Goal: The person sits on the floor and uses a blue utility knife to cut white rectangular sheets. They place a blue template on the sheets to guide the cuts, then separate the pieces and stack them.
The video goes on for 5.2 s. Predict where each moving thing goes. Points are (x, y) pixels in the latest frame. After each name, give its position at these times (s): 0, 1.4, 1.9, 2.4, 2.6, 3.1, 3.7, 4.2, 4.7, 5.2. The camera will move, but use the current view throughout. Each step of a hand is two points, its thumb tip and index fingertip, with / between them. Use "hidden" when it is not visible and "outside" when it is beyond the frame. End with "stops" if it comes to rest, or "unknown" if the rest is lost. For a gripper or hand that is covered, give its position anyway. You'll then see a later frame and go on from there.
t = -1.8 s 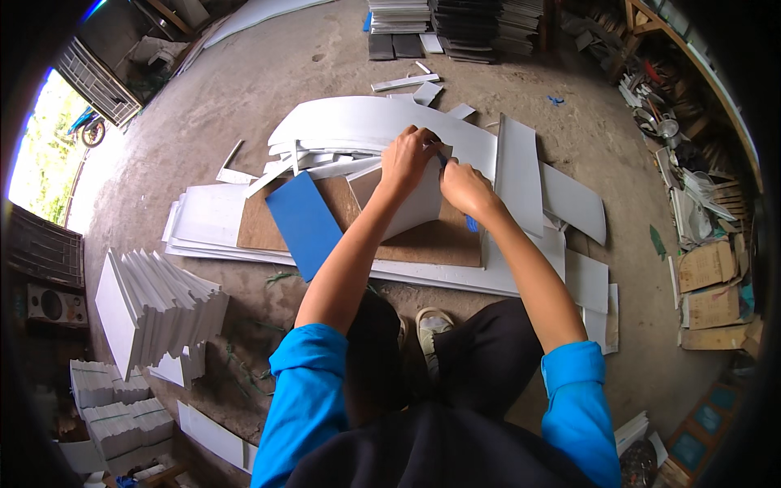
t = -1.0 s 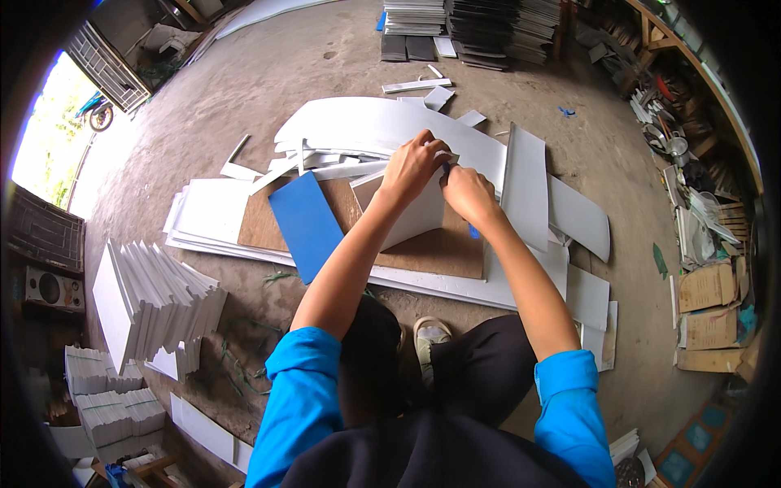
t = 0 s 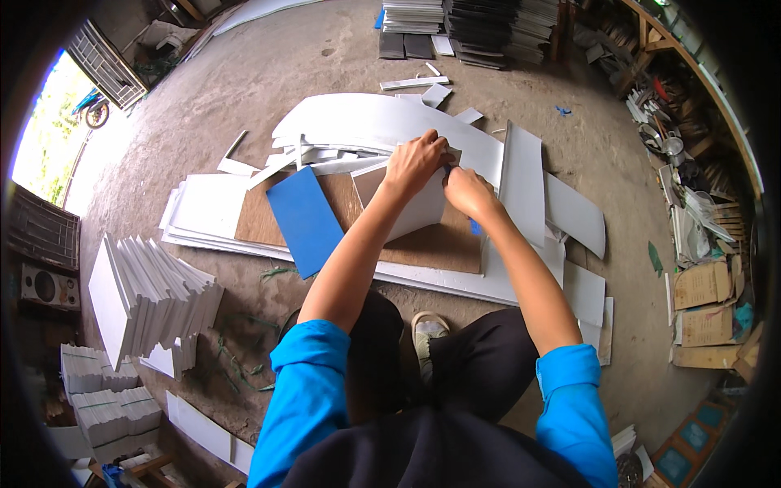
blue utility knife: (465, 207) (465, 216) (462, 219) (466, 228) (462, 226) (454, 229) (447, 246) (445, 252) (449, 265) (439, 241)
white rectangular foam panel: (416, 205) (415, 203) (414, 203) (413, 204) (412, 203) (409, 203) (404, 198) (403, 198) (379, 203) (310, 246)
narrow white foam strip: hidden hidden hidden hidden hidden hidden (447, 185) (442, 188) (402, 189) (402, 189)
left hand: (448, 158)/(440, 149) (452, 173)/(436, 161) (454, 174)/(437, 163) (448, 175)/(437, 161) (449, 175)/(437, 163) (448, 174)/(436, 163) (447, 174)/(433, 161) (445, 167)/(429, 155) (399, 151)/(381, 138) (246, 243)/(248, 235)
right hand: (452, 183)/(456, 188) (451, 192)/(455, 196) (444, 197)/(452, 199) (451, 205)/(458, 208) (448, 202)/(454, 206) (438, 208)/(444, 209) (437, 224)/(438, 227) (432, 241)/(439, 238) (443, 263)/(451, 262) (443, 250)/(449, 240)

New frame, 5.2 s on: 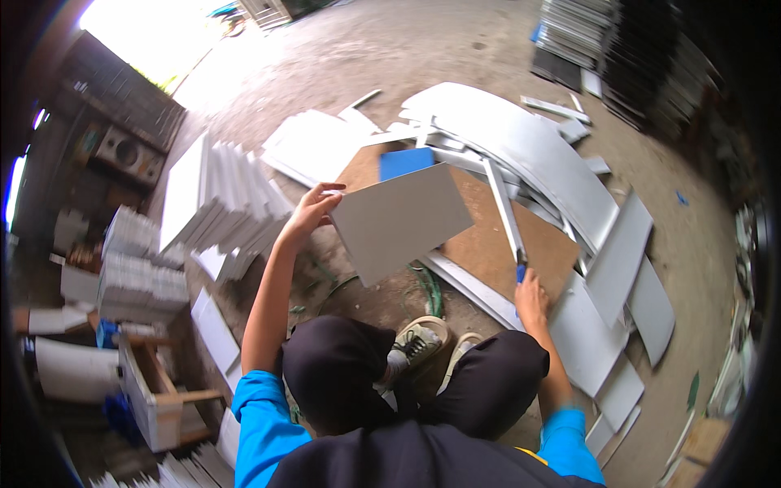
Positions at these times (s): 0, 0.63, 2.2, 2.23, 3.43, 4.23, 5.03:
blue utility knife: (521, 273) hidden (519, 286) (519, 286) (571, 367) (565, 365) (565, 365)
white rectangular foam panel: (400, 223) (175, 217) (180, 187) stops
narrow white foam strip: (503, 207) (503, 207) (503, 207) (503, 207) (503, 207) (582, 267) (574, 258)
long white foam sheet: (619, 256) (619, 256) (619, 256) (619, 256) (618, 259) (587, 213) (495, 173)
left hand: (340, 195)/(345, 188) (177, 274)/(175, 264) (419, 238)/(424, 223) (427, 241)/(432, 227) (589, 266)/(579, 268) (504, 181)/(513, 176) (402, 149)/(413, 153)
right hand: (521, 285)/(530, 277) (278, 245)/(287, 240) (527, 242)/(531, 241) (528, 249)/(533, 245) (579, 357)/(610, 348) (565, 298)/(575, 292) (588, 314)/(603, 295)

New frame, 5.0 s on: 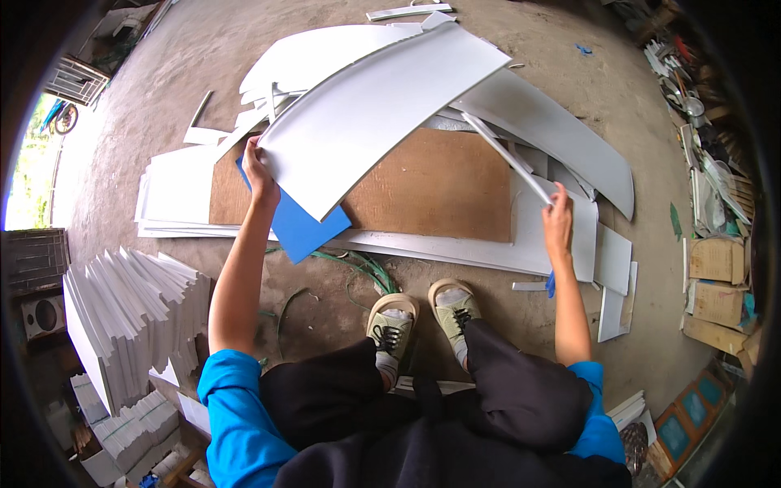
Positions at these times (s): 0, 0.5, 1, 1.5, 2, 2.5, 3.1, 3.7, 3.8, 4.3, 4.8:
narrow white foam strip: (506, 156) (580, 228) stops
long white foam sheet: (372, 110) (477, 163) (474, 178) stops
blue rectangular template: (299, 220) (299, 220) (299, 220) (302, 184) (423, 178) (432, 190) stops
left hand: (253, 143)/(267, 139) (348, 117)/(359, 124) (309, 175)/(295, 164) (313, 226)/(316, 222) (348, 230)/(356, 230) (371, 208)/(363, 187) (376, 204)/(366, 177) (374, 199)/(366, 175) stops
right hand: (549, 207)/(558, 182) (603, 211)/(617, 206) (467, 193)/(469, 173) (389, 213)/(388, 200) (499, 183)/(496, 167) (509, 180)/(521, 159) (506, 185)/(520, 163) stops

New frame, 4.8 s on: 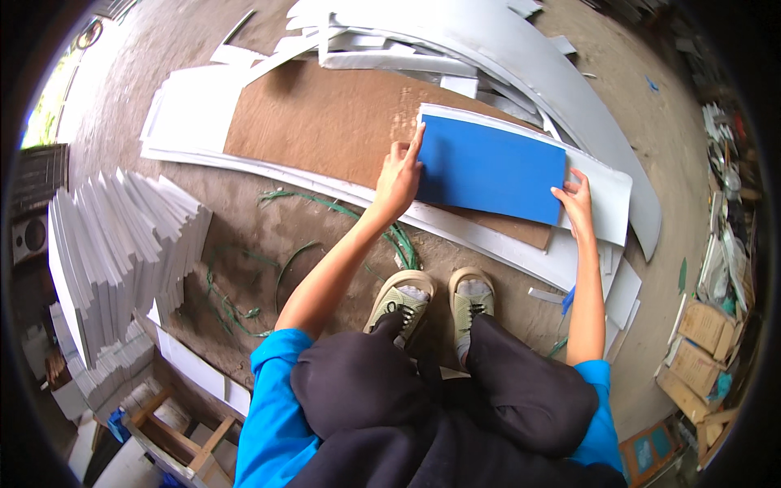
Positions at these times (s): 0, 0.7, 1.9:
left hand: (416, 166)/(425, 134) (431, 201)/(438, 145) (443, 205)/(452, 158)

